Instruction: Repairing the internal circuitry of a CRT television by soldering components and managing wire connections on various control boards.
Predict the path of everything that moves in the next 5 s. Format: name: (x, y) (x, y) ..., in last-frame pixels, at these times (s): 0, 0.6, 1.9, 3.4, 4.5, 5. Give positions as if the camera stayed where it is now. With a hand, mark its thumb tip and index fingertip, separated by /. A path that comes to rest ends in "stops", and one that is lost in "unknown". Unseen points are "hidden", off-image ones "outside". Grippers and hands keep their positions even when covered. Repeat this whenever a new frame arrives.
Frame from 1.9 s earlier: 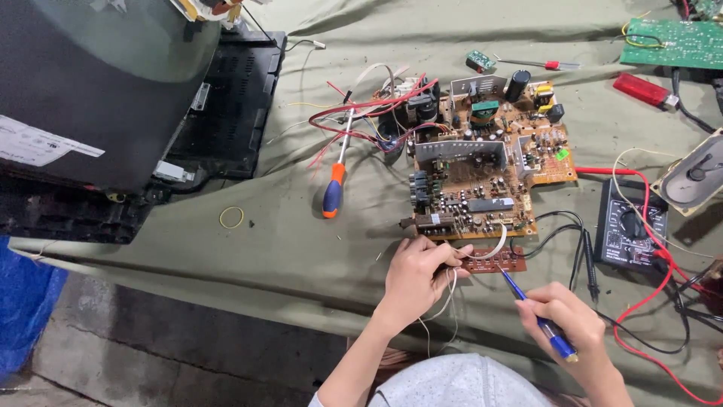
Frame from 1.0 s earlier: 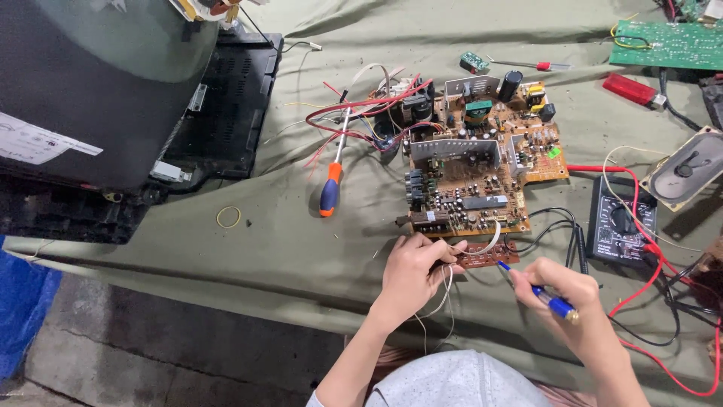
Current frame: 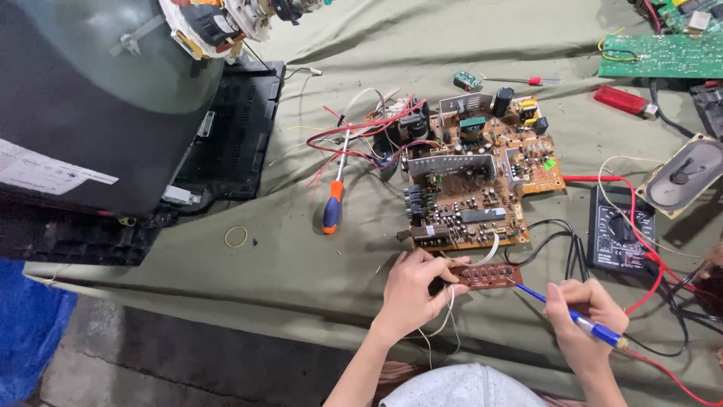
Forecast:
blue tester screwdriver: (571, 313) (547, 323) (552, 324) (536, 301) (503, 280) (503, 279)
narrow brown and green button circuit board: (483, 276) (487, 274) (489, 273) (475, 268) stops
left hand: (465, 286)/(463, 270) (467, 283)/(457, 278) (456, 280)/(454, 279) (445, 275)/(432, 273) (442, 276)/(429, 281) (443, 276)/(428, 279)
right hand: (550, 286)/(563, 310) (538, 297)/(550, 325) (555, 300)/(567, 335) (525, 274)/(530, 301) (493, 255)/(503, 288) (492, 255)/(505, 289)

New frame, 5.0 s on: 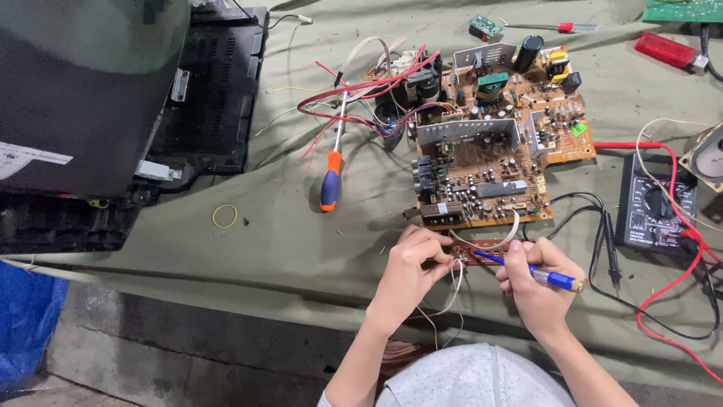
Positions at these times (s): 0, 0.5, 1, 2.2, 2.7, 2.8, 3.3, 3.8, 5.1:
blue tester screwdriver: (526, 269) (525, 274) (510, 292) (526, 274) (506, 291) (496, 295) (528, 284) (531, 273) (533, 267)
right hand: (514, 242)/(528, 280) (511, 245)/(526, 285) (502, 260)/(512, 296) (513, 247)/(528, 286) (498, 260)/(511, 300) (491, 266)/(500, 303) (518, 253)/(526, 287) (519, 244)/(531, 283) (518, 240)/(525, 277)

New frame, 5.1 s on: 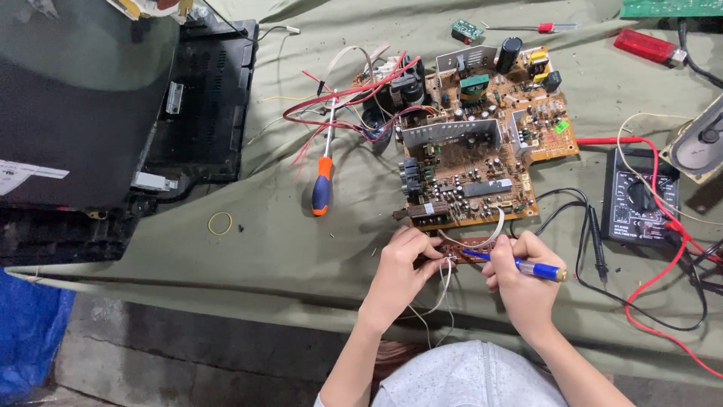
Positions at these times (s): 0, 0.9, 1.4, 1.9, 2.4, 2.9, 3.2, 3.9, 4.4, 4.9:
blue tester screwdriver: (515, 263) (471, 265) (509, 274) (512, 279) (519, 298) (558, 312) (574, 334) (542, 312) (518, 278) (515, 277)
narrow brown and green button circuit board: (480, 250) (499, 246) (475, 248) (481, 248) (482, 255) (494, 276) (485, 267) (487, 254) (479, 255) (477, 257)
white wire harness with connectors: (442, 297) (439, 299) (439, 299) (440, 300) (449, 307) (448, 323) (434, 302) (428, 286) (425, 288) (417, 255)
left hand: (445, 262)/(433, 263) (447, 263)/(434, 262) (440, 262)/(434, 260) (440, 262)/(430, 266) (441, 266)/(430, 276) (447, 283)/(440, 290) (433, 265)/(430, 274) (434, 247)/(435, 258) (430, 243)/(429, 253) (458, 288)/(458, 277)
right hand: (500, 237)/(508, 273) (453, 242)/(465, 274) (495, 245)/(504, 278) (498, 250)/(510, 283) (512, 271)/(520, 298) (552, 283)/(554, 309) (571, 306)/(569, 324) (530, 278)/(529, 305) (503, 250)/(514, 283) (496, 250)/(509, 282)

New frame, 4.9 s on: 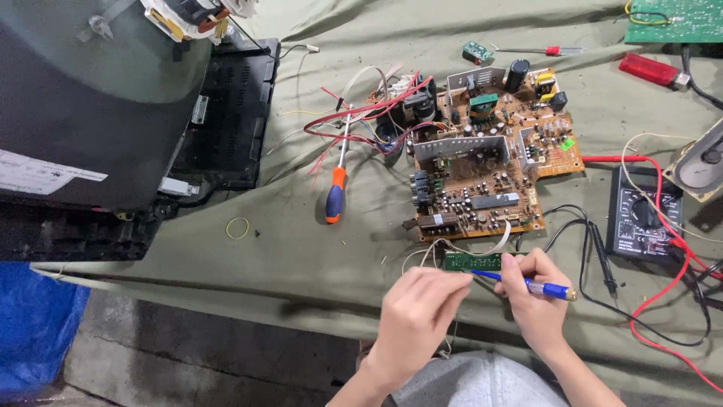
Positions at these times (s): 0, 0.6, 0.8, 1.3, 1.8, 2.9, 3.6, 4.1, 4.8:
blue tester screwdriver: (523, 284) (544, 292) (546, 290) (592, 288) (573, 288) (561, 295) (619, 296) (635, 300) (578, 292)
narrow brown and green button circuit board: (486, 263) (488, 264) (487, 265) (490, 266) (489, 262) (482, 284) (529, 294) (539, 287) (505, 271)
white wire harness with connectors: (429, 258) (428, 319) (428, 320) (425, 319) (426, 320) (409, 311) (427, 293) (406, 299) (422, 289)
left hand: (467, 290)/(468, 280) (447, 269)/(455, 250) (448, 269)/(456, 248) (449, 270)/(453, 249) (454, 274)/(454, 251) (433, 273)/(435, 239) (400, 297)/(416, 294) (366, 317)/(381, 307) (414, 307)/(437, 265)
right hand: (504, 256)/(516, 289) (531, 265)/(539, 286) (540, 267)/(541, 282) (578, 275)/(573, 258) (527, 272)/(539, 254) (511, 304)/(513, 292) (567, 295)/(567, 295) (592, 287)/(575, 290) (558, 285)/(537, 274)

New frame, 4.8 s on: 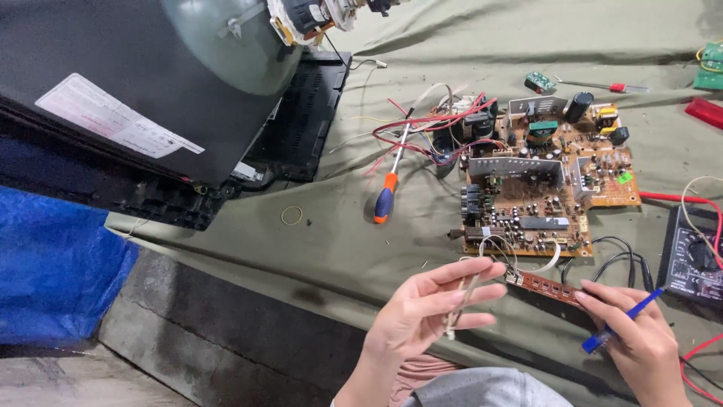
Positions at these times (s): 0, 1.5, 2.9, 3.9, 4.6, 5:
blue tester screwdriver: (625, 319) (553, 314) (620, 288) (687, 183) (653, 192) (653, 192)
narrow brown and green button circuit board: (549, 288) hidden (536, 273) (587, 294) (537, 278) (537, 278)
white wire harness with connectors: (472, 283) (511, 283) (455, 268) (558, 306) (551, 283) (545, 275)
left hand: (464, 296)/(489, 264) (504, 307)/(516, 240) (435, 261)/(452, 257) (532, 280)/(554, 285) (544, 278)/(535, 275) (534, 282)/(520, 269)
right hand: (603, 309)/(583, 295) (519, 314)/(520, 297) (580, 276)/(582, 264) (692, 197)/(697, 169) (556, 285)/(545, 274) (562, 279)/(549, 275)

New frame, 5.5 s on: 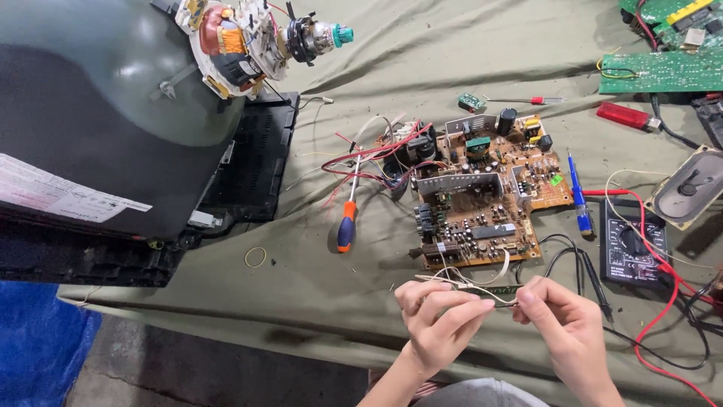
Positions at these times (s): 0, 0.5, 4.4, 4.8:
white wire harness with connectors: (480, 291) (479, 288) (510, 294) (519, 228)
left hand: (485, 301)/(488, 304) (491, 301)/(489, 305) (481, 285)/(490, 277) (465, 300)/(471, 262)

